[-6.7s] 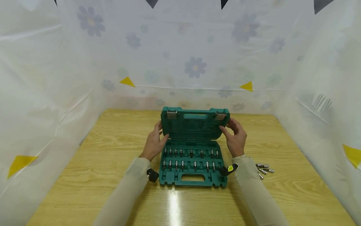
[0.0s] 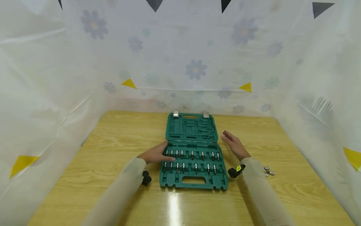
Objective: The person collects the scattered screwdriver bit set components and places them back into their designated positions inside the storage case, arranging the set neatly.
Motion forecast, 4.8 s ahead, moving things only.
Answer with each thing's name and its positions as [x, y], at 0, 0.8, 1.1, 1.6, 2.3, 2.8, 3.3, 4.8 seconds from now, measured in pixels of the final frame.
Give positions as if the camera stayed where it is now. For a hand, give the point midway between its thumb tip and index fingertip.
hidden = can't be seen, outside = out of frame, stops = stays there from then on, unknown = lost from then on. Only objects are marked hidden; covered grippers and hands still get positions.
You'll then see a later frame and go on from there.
left hand: [173, 149] [172, 159] [172, 162] [171, 164] [171, 164] unknown
right hand: [225, 133] [238, 138] [245, 140] [255, 146] [264, 159] [270, 165] [271, 167] [268, 170]

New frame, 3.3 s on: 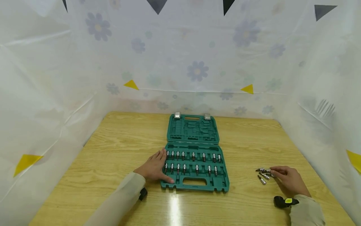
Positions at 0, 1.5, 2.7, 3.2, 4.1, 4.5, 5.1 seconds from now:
chrome socket bit with long black tip: [267, 171] [267, 172] [266, 168] [257, 162] [233, 156] [224, 154] [213, 155]
right hand: [272, 170] [269, 172] [270, 168] [261, 163] [236, 155] [227, 154] [216, 154]

